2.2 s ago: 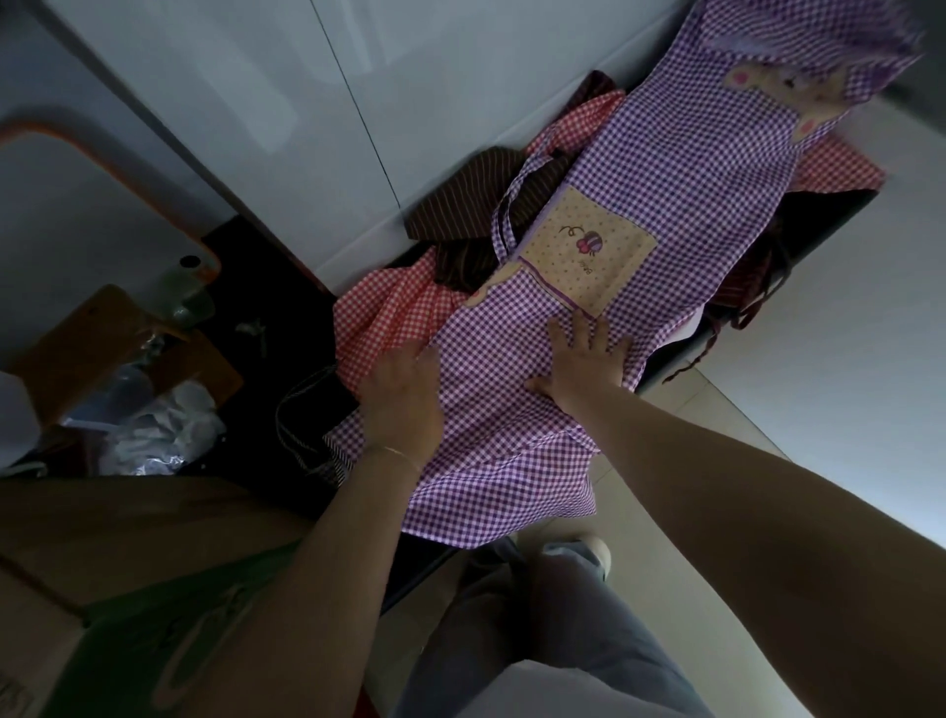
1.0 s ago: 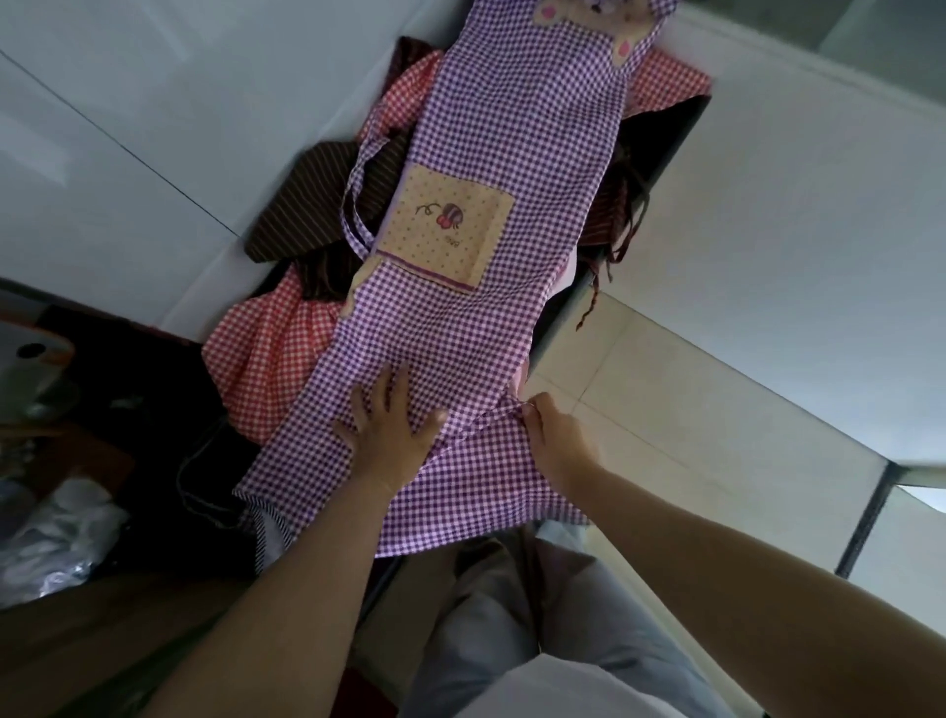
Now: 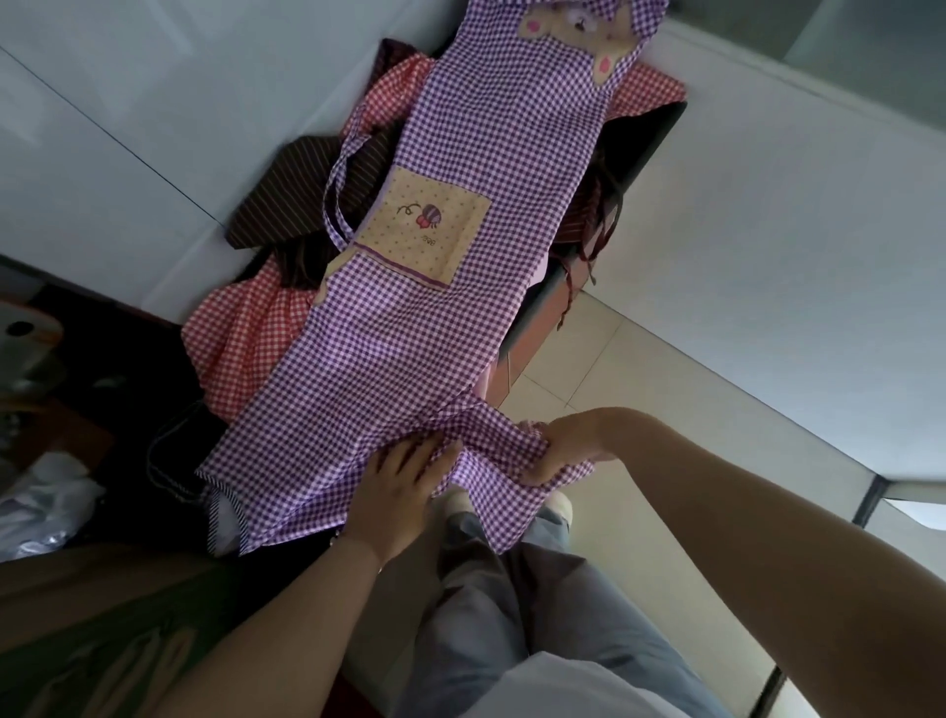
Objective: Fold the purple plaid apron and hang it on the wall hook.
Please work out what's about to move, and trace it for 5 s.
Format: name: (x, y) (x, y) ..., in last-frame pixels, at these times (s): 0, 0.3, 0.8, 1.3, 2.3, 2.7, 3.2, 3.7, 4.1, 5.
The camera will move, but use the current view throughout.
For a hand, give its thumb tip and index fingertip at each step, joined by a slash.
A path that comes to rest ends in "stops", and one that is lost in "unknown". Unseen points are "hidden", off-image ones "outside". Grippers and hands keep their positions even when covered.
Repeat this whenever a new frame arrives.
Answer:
purple plaid apron: (440, 284) (451, 285) (467, 233) (461, 221) (451, 162) (460, 129) (446, 185) (441, 220) (432, 226) (416, 261)
left hand: (433, 491)/(450, 442) (415, 430)/(413, 421) (370, 339)/(374, 375) (373, 277)/(369, 281) (521, 126)/(488, 99) (546, 137)/(507, 99) (500, 151)/(491, 149) (561, 248)/(502, 202) (494, 246)/(473, 225) (346, 286)/(345, 311)
right hand: (520, 488)/(520, 448) (583, 448)/(576, 440) (556, 201)/(527, 210) (531, 172)/(513, 166) outside/(668, 9) outside (565, 202)/(525, 176) (550, 187)/(509, 187) (506, 159)/(496, 174) (458, 192)/(479, 194)

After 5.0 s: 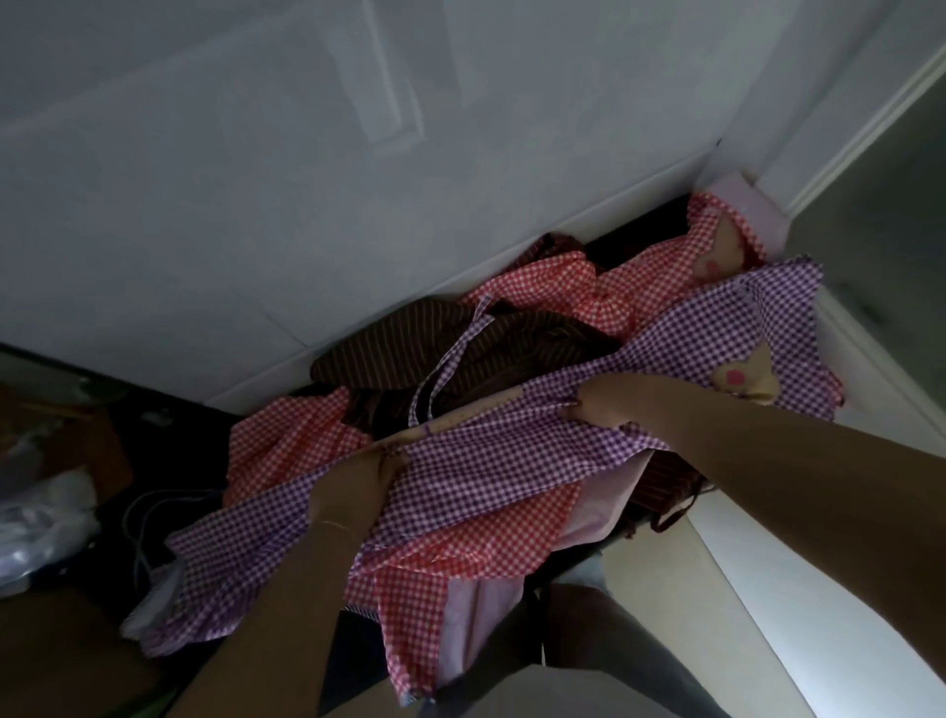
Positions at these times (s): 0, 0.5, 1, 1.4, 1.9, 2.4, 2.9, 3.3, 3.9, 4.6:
purple plaid apron: (480, 452) (521, 439) (558, 434) (576, 420) (600, 422) (645, 398) (642, 413) (655, 407) (645, 405) (618, 447)
left hand: (400, 454)/(389, 467) (515, 401)/(497, 394) (550, 424)/(559, 395) (553, 420)/(559, 385) (579, 402)/(602, 374) (621, 440)/(632, 392) (623, 439)/(635, 389) (626, 439)/(633, 395) (624, 416)/(630, 384) (686, 425)/(710, 378)
right hand: (553, 404)/(575, 400) (551, 380)/(567, 382) (571, 381)/(580, 389) (651, 410)/(655, 396) (664, 372)/(669, 384) (782, 344)/(779, 342) (706, 389)/(716, 416) (806, 316)/(815, 316) (734, 369)/(728, 373) (809, 355)/(787, 352)

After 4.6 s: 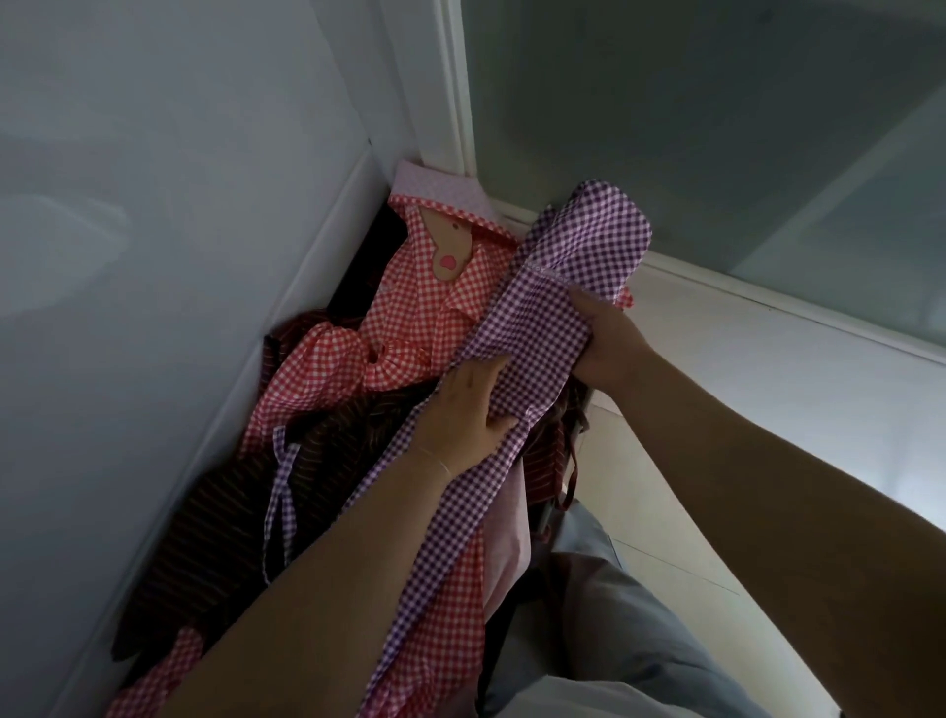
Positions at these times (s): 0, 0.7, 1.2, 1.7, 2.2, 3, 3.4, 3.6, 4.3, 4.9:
purple plaid apron: (473, 481) (394, 531) (400, 544) (462, 486) (384, 481) (392, 552) (392, 574) (446, 494) (434, 501) (443, 476)
left hand: (516, 416)/(507, 358) (479, 330)/(487, 346) (455, 380)/(458, 334) (470, 516)/(444, 453) (493, 471)/(475, 427) (448, 407)/(446, 394) (410, 428)/(410, 392) (421, 496)/(425, 462) (425, 514)/(411, 469) (438, 531)/(436, 480)
right hand: (560, 294)/(550, 293) (466, 504)/(430, 460) (476, 523)/(446, 486) (501, 406)/(516, 376) (517, 346)/(524, 342) (452, 557)/(417, 535) (444, 582)/(412, 539) (445, 579)/(410, 549) (445, 467)/(468, 443) (477, 436)/(484, 419)

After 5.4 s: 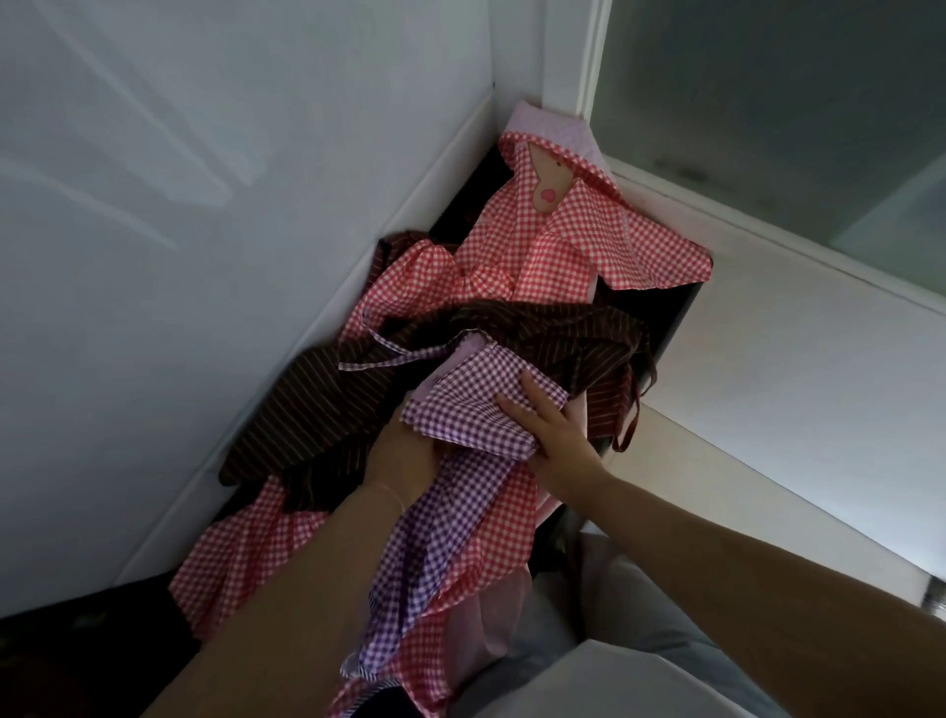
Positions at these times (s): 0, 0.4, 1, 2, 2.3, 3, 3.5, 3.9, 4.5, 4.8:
purple plaid apron: (466, 437) (457, 461) (486, 443) (454, 458) (443, 459) (467, 456) (491, 416) (503, 413) (513, 408) (512, 405)
left hand: (447, 433)/(434, 404) (428, 416)/(414, 414) (486, 487)/(471, 446) (437, 511)/(414, 492) (407, 479)/(384, 484) (427, 487)/(406, 477) (444, 458)/(440, 445) (495, 436)/(444, 377) (508, 400)/(457, 364) (511, 395)/(457, 353)
right hand: (515, 439)/(498, 388) (495, 481)/(482, 417) (511, 481)/(500, 442) (461, 552)/(438, 479) (451, 544)/(439, 499) (473, 525)/(454, 479) (496, 426)/(494, 413) (516, 411)/(510, 395) (537, 383)/(547, 379) (514, 367)/(552, 359)

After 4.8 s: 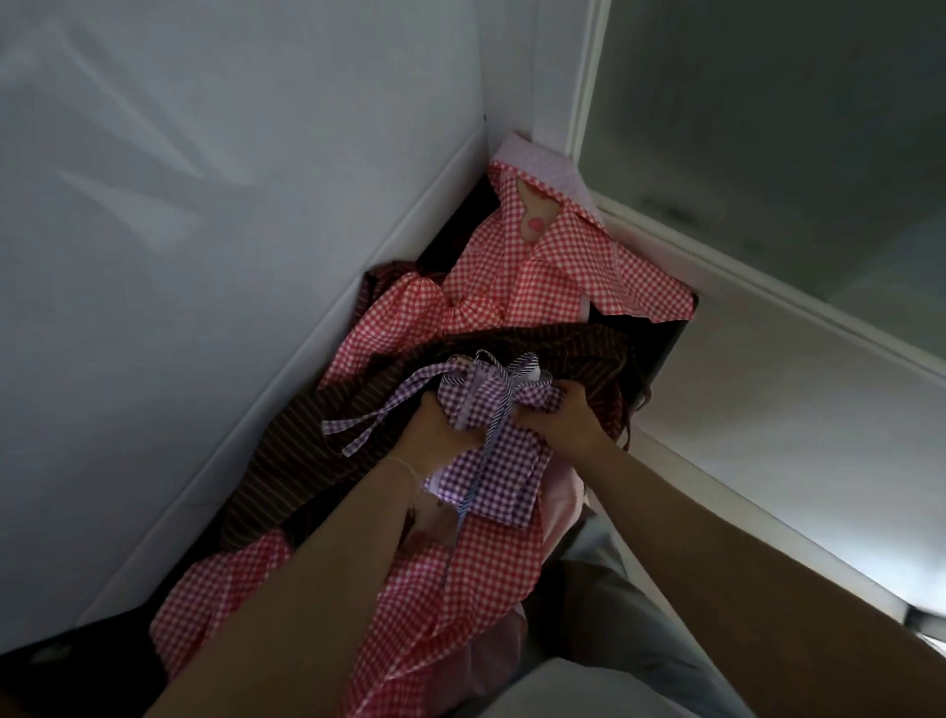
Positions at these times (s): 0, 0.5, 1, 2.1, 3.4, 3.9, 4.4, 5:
purple plaid apron: (495, 441) (498, 425) (497, 380) (511, 424) (512, 421) (511, 411) (501, 373) (523, 356)
left hand: (494, 432)/(442, 385) (421, 331)/(450, 345) (405, 307)/(414, 321) (479, 434)/(498, 437) (485, 404)/(460, 396) (468, 322)/(452, 361) (436, 280)/(485, 310) (520, 361)/(501, 353)
right hand: (498, 406)/(538, 394) (533, 398)/(524, 371) (539, 372)/(528, 353) (551, 428)/(537, 404) (515, 430)/(536, 386) (527, 411)/(511, 373) (535, 374)/(515, 337) (522, 336)/(517, 319)

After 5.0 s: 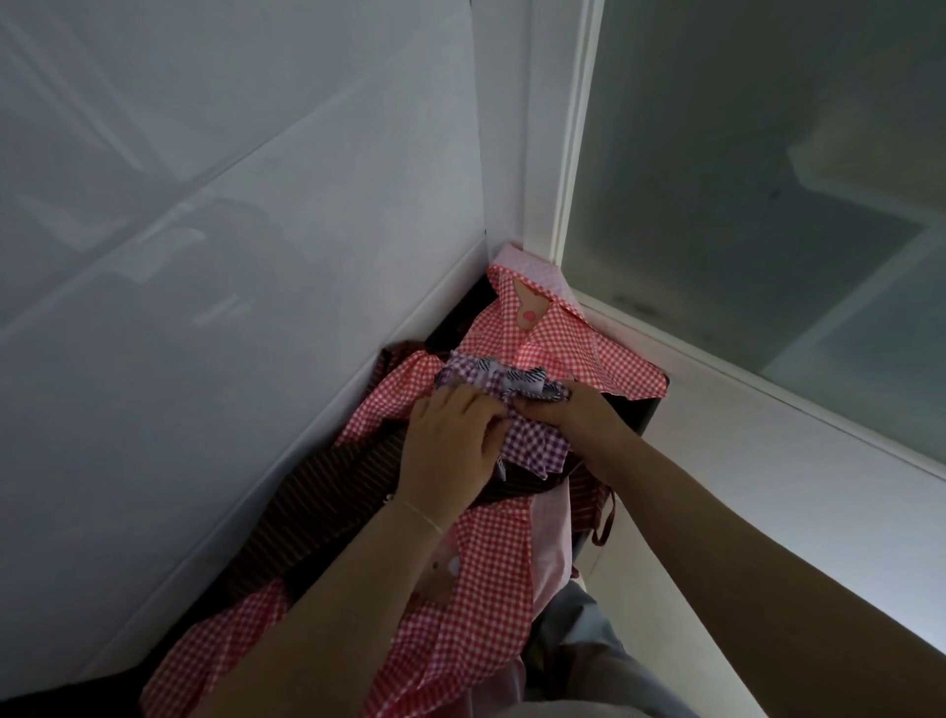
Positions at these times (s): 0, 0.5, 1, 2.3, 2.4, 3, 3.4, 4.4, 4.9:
purple plaid apron: (514, 417) (532, 426) (510, 396) (525, 432) (525, 445) (530, 464) (540, 329) (507, 480) (475, 412)
left hand: (512, 421)/(496, 415) (533, 408)/(492, 408) (497, 397)/(499, 400) (475, 430)/(445, 444) (479, 394)/(446, 433) (547, 353)/(532, 385) (498, 418)/(501, 453) (492, 407)/(471, 427) (459, 399)/(424, 384)
right hand: (514, 401)/(510, 388) (526, 407)/(524, 398) (529, 390)/(537, 378) (557, 419)/(533, 389) (551, 427)/(528, 397) (519, 412)/(519, 417) (567, 339)/(545, 343) (506, 455)/(492, 438) (493, 400)/(488, 389)

